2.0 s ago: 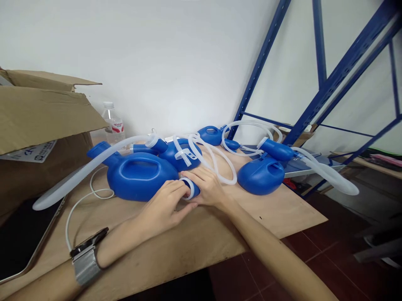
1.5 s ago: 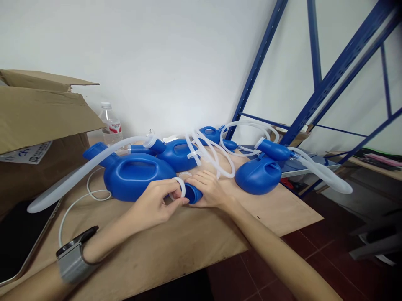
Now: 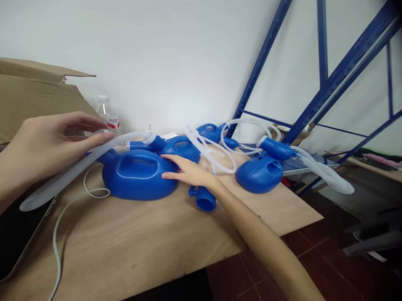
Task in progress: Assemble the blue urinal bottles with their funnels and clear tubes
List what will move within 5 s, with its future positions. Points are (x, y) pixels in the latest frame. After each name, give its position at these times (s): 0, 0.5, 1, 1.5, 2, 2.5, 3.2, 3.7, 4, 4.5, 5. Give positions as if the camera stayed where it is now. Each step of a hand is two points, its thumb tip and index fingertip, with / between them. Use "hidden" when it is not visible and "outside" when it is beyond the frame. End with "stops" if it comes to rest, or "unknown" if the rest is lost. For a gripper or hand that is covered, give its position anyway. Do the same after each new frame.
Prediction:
blue urinal bottle: (139, 175) (156, 180) (156, 181) (157, 181) (158, 181) (157, 181) (157, 177) (138, 176) (132, 176) stops
blue funnel: (205, 199) (205, 199) (205, 199) (205, 199) (205, 199) (205, 199) (205, 199) (205, 199) (205, 199) (205, 199) (198, 188)
white plastic ring: (102, 135) (109, 147) (106, 153) hidden hidden hidden hidden hidden (72, 150) stops
white plastic ring: hidden hidden hidden hidden hidden hidden hidden hidden (184, 174) (187, 173) (189, 191)
left hand: (109, 129)/(102, 125) (117, 143)/(117, 140) (115, 149)/(117, 146) (122, 146)/(128, 148) (122, 140)/(134, 152) (122, 130)/(142, 146) (124, 144)/(126, 148) (90, 127)/(100, 138) (152, 162)/(154, 145) (173, 176)/(187, 165) (193, 201)/(198, 176)
right hand: (161, 176)/(159, 155) (177, 185)/(174, 158) (177, 185)/(171, 158) (177, 184)/(171, 158) (175, 184)/(169, 158) (177, 183)/(169, 160) (186, 161)/(182, 163) (187, 177)/(178, 175) (183, 165)/(179, 166) (193, 170)/(183, 157) (199, 203)/(185, 176)

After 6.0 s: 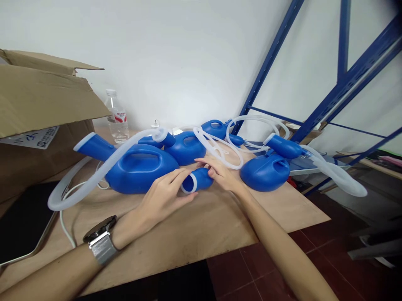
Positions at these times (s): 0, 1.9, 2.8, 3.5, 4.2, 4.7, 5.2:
left hand: (194, 189)/(196, 171) (195, 188)/(199, 175) (197, 181)/(185, 176) (192, 183)/(185, 174) (191, 183)/(182, 175) (196, 185)/(182, 176) (191, 185)/(186, 175)
right hand: (206, 174)/(196, 163) (210, 169)/(216, 173) (214, 162)/(215, 168) (212, 168)/(213, 169) (216, 166)/(216, 170) (215, 163)/(217, 163) (224, 155)/(218, 158)

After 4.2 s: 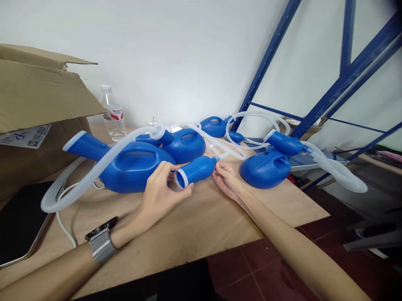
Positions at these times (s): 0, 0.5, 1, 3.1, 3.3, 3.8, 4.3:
blue funnel: (199, 171) (201, 171) (197, 171) (206, 178) (199, 182) (198, 185) (197, 180)
white plastic ring: (182, 179) (185, 179) (184, 180) (194, 183) (188, 187) (186, 198) (186, 189)
left hand: (189, 181)/(181, 173) (195, 183)/(181, 174) (190, 183)/(185, 173) (194, 192)/(198, 170) (191, 193)/(195, 174) (196, 196)/(197, 174) (200, 186)/(196, 175)
right hand: (215, 164)/(215, 167) (214, 160)/(217, 160) (223, 152)/(217, 156) unknown

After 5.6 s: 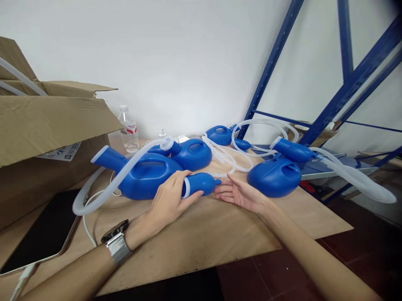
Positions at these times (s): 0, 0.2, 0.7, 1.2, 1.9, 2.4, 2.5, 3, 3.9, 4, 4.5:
blue urinal bottle: (146, 176) (146, 176) (146, 176) (146, 176) (146, 177) (156, 183) (157, 184) (196, 197) (203, 197) stops
blue funnel: (201, 185) (197, 186) (191, 190) (212, 178) (220, 175) stops
white plastic ring: (187, 187) (184, 189) (180, 194) (204, 176) (205, 173) (205, 173) (205, 173) (205, 173) (205, 173) hidden hidden
clear tube with white cap: (225, 156) (225, 156) (225, 156) (225, 156) (227, 151) (218, 137) (219, 135) (199, 124) (195, 129) (193, 131) (186, 148)
left hand: (200, 190)/(193, 174) (199, 192)/(194, 175) (199, 198)/(198, 179) (161, 166)/(156, 160) (140, 145)/(134, 143) unknown
right hand: (224, 174)/(216, 184) (222, 176)/(218, 179) (197, 207)/(188, 178) (205, 183)/(200, 173) (216, 156)/(212, 149) (221, 141)/(221, 140) (223, 134)/(222, 135) (205, 124)/(206, 119) (216, 135)/(215, 131) (217, 138)/(216, 137) (223, 159)/(216, 140)

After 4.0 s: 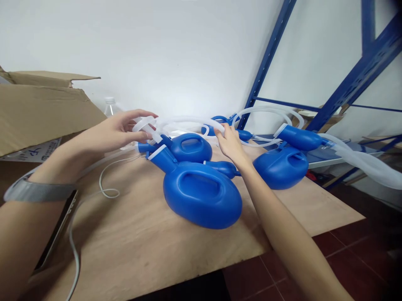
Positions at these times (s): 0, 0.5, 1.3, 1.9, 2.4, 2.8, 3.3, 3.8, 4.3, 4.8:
blue urinal bottle: (202, 195) (202, 195) (196, 192) (198, 190) (195, 188) (194, 189) (185, 190) stops
blue funnel: (224, 168) (224, 168) (224, 168) (224, 168) (225, 166) (226, 165) (227, 164) (234, 171) stops
clear tube with white cap: (188, 120) (180, 141) (173, 144) (174, 134) (179, 141) (181, 141) (178, 140) (179, 133) (177, 140) (175, 141)
left hand: (157, 135)/(160, 119) (158, 151)/(167, 138) (162, 155)/(168, 150) (164, 159)/(167, 148) (176, 154)/(168, 161) (169, 158)/(162, 163) (158, 160)/(151, 165) (159, 161)/(150, 166) (160, 159)/(151, 166) (155, 157)/(146, 164)
right hand: (216, 128)/(215, 127) (223, 151)/(215, 131) (197, 180)/(196, 161) (202, 170)/(208, 142) (200, 163)/(197, 161) (220, 163)/(216, 163) (221, 168)/(220, 157) (205, 157)/(200, 156) (159, 165)/(159, 170) (157, 167)/(167, 177)

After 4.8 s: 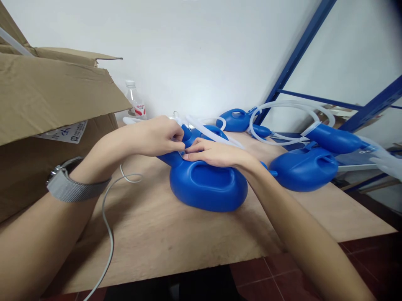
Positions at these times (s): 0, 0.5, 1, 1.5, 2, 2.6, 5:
blue urinal bottle: (208, 184) (208, 183) (207, 182) (208, 173) (207, 164) (206, 164) (224, 170)
clear tube with white cap: (206, 131) (208, 131) (209, 132) (209, 126) (211, 121) (216, 121) (210, 130)
left hand: (180, 147)/(171, 152) (178, 146)/(172, 151) (184, 138)/(177, 142) unknown
right hand: (182, 156)/(190, 168) (183, 155)/(197, 165) (182, 154)/(194, 166) (187, 145)/(188, 154) (191, 136)/(191, 142) (194, 131)/(191, 135) (156, 159)/(167, 143)

